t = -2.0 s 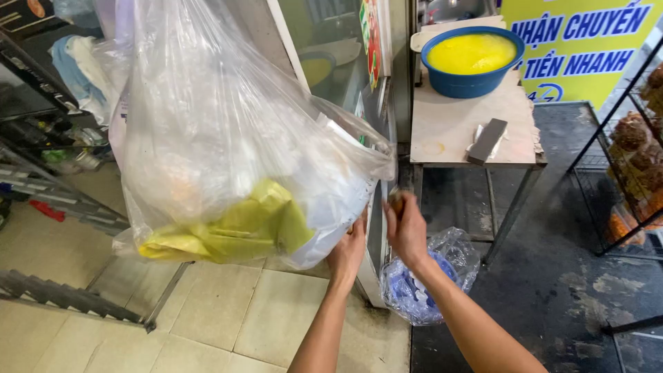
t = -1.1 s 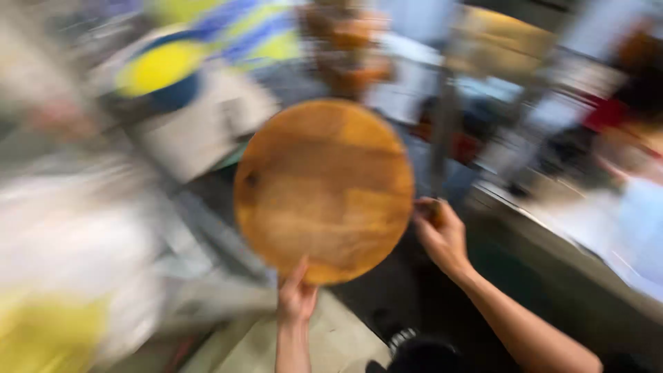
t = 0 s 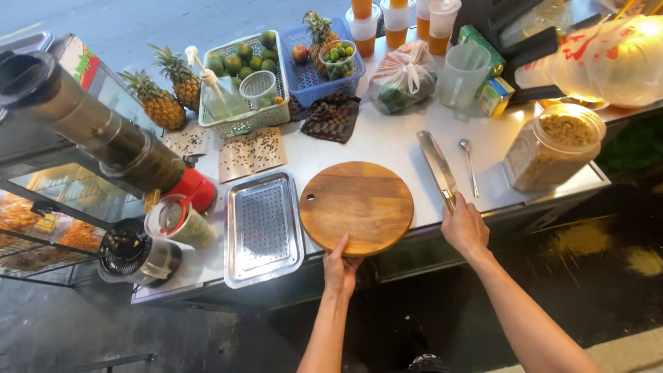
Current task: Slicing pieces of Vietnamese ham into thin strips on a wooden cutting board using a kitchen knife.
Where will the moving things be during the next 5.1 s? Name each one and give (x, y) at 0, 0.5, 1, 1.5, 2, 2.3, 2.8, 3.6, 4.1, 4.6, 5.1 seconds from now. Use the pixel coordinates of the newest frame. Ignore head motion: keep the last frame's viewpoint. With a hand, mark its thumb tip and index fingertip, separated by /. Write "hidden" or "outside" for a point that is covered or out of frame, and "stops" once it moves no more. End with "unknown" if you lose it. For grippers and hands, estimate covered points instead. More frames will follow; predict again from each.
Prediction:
round wooden cutting board: (356, 208) (358, 206) (376, 179) stops
kitchen knife with wooden handle: (440, 174) (449, 157) (469, 145) stops
translucent plastic bag of ham: (402, 80) (402, 80) (405, 44) outside (406, 21) (408, 25) (397, 35) (398, 44) (392, 66) stops
banana leaf wrapper with red string: hidden hidden hidden hidden hidden hidden hidden (410, 32) (339, 107) (334, 115) (317, 88)
left hand: (344, 238)/(344, 232) (327, 221)/(331, 238) (365, 124)/(363, 135) (397, 22)/(393, 23) (394, 16)/(387, 23) (377, 37)/(372, 38) (396, 55)/(392, 54) (381, 77)/(372, 62) (325, 108)/(326, 104) (318, 117)/(319, 111) (335, 105)/(299, 89)
right hand: (443, 210)/(456, 192) (432, 161)/(444, 146) (407, 35)/(416, 36) outside outside outside (403, 34)/(400, 33) (414, 24)/(412, 15) (335, 126)/(335, 86) (333, 126)/(339, 113) (322, 76)/(323, 68)

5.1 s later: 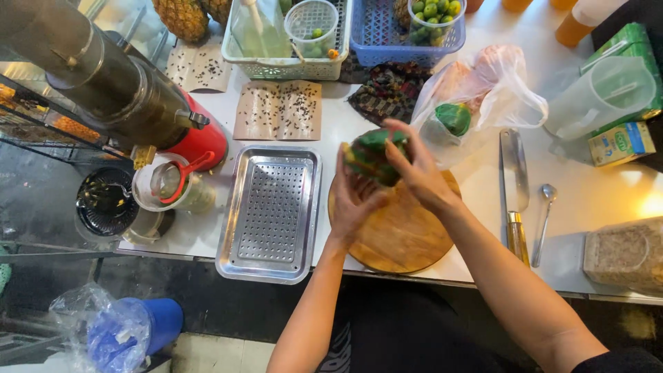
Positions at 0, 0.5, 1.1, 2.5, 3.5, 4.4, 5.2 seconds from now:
banana leaf wrapper with red string: (377, 155) (373, 187) (386, 219) (363, 207) (349, 252) outside hidden
banana leaf wrapper with green string: (452, 119) (454, 115) (523, 141) (401, 181) (410, 184) (207, 344) hidden
left hand: (396, 199)/(352, 146) (350, 192)/(375, 174) (372, 211)/(393, 196) (342, 199)/(357, 186) (319, 253)/(349, 219) outside outside
right hand: (391, 141)/(394, 121) (450, 114)/(498, 93) (572, 141)/(540, 124) (404, 192)/(418, 159) (411, 194)/(427, 161) outside (183, 359)/(186, 345)

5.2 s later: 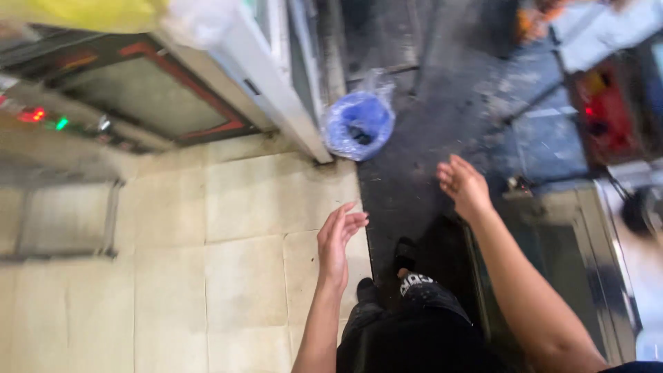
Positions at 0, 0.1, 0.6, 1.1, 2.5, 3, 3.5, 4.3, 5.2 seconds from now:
left hand: (340, 212)/(354, 205) (364, 203)/(380, 197) (560, 244)/(566, 251) outside outside outside outside outside outside
right hand: (455, 164)/(453, 156) (486, 160)/(480, 147) outside outside outside outside outside outside outside

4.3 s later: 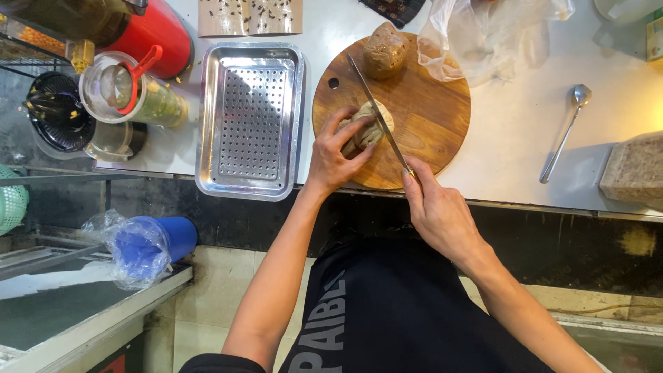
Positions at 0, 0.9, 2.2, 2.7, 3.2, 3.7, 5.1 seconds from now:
kitchen knife with wooden handle: (387, 135) (381, 132) (366, 129) (360, 132) (369, 152) (359, 127) (363, 129)
pale ham roll: (372, 123) (371, 124) (360, 124) (359, 123) (360, 121) (360, 116) (391, 95)
left hand: (373, 146)/(368, 116) (368, 142)/(366, 114) (359, 147)/(350, 116) (357, 149)/(350, 118) (356, 146)/(349, 116) (357, 143)/(350, 115) (333, 56)/(329, 42)
right hand: (406, 179)/(410, 158) (402, 178)/(405, 161) (390, 174)/(393, 156) (383, 178)/(388, 160) (394, 202)/(397, 181) (378, 173)/(382, 155) (385, 169)/(386, 143)

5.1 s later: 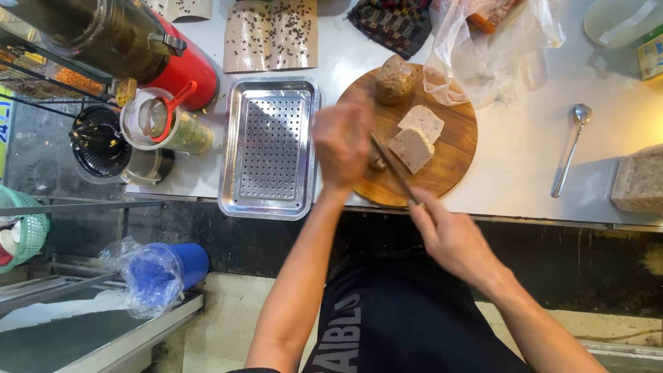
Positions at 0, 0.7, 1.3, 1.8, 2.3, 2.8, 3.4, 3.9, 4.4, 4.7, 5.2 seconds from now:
kitchen knife with wooden handle: (397, 176) (424, 179) (420, 172) (401, 159) (398, 163) (399, 164) (396, 164) (405, 184) (396, 156) (394, 144) (386, 163)
brown ham roll: (395, 80) (393, 96) (382, 146) (379, 152) (380, 154) (379, 154) (379, 155) (380, 154) (370, 157) stops
left hand: (367, 109)/(363, 97) (391, 117)/(399, 54) (389, 166)/(372, 129) (387, 167)/(376, 137) (386, 168)/(377, 139) (385, 169)/(376, 140) (384, 170)/(376, 140) (381, 172)/(374, 139) (380, 172)/(370, 140) (392, 129)/(393, 117) (375, 176)/(369, 149)
right hand: (414, 211)/(413, 185) (437, 213)/(435, 204) (432, 212)/(434, 195) (413, 203)/(419, 183) (411, 205)/(416, 184) (411, 206)/(415, 185) (409, 207)/(415, 186) (417, 229)/(423, 208) (408, 185)/(403, 177) (398, 165)/(400, 154) (397, 205)/(405, 184)

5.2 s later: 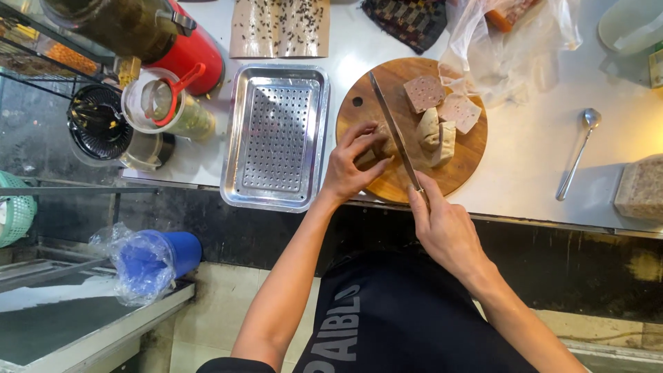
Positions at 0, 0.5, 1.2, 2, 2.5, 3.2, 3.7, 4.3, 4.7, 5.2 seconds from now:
kitchen knife with wooden handle: (402, 150) (398, 155) (401, 165) (408, 126) (423, 156) (433, 154) (412, 182) (412, 180) (422, 194) (400, 165)
brown ham roll: (381, 145) (385, 143) (387, 140) (393, 151) (396, 157) (394, 164) (378, 170) stops
brown ham slice: hidden hidden hidden hidden (391, 102) (399, 87) stops
left hand: (389, 163)/(383, 136) (386, 165)/(384, 139) (387, 165)/(383, 141) (404, 107)/(405, 90) (401, 128)/(378, 87) (404, 181)/(385, 144) (389, 173)/(381, 154) (392, 175)/(381, 153) stops
right hand: (413, 194)/(420, 172) (408, 200)/(415, 177) (408, 207)/(416, 186) (415, 135)/(405, 144) (442, 182)/(430, 167) (459, 204)/(453, 172) (437, 220)/(436, 193) (440, 216)/(439, 191) (454, 233)/(450, 208) (427, 194)/(425, 176)

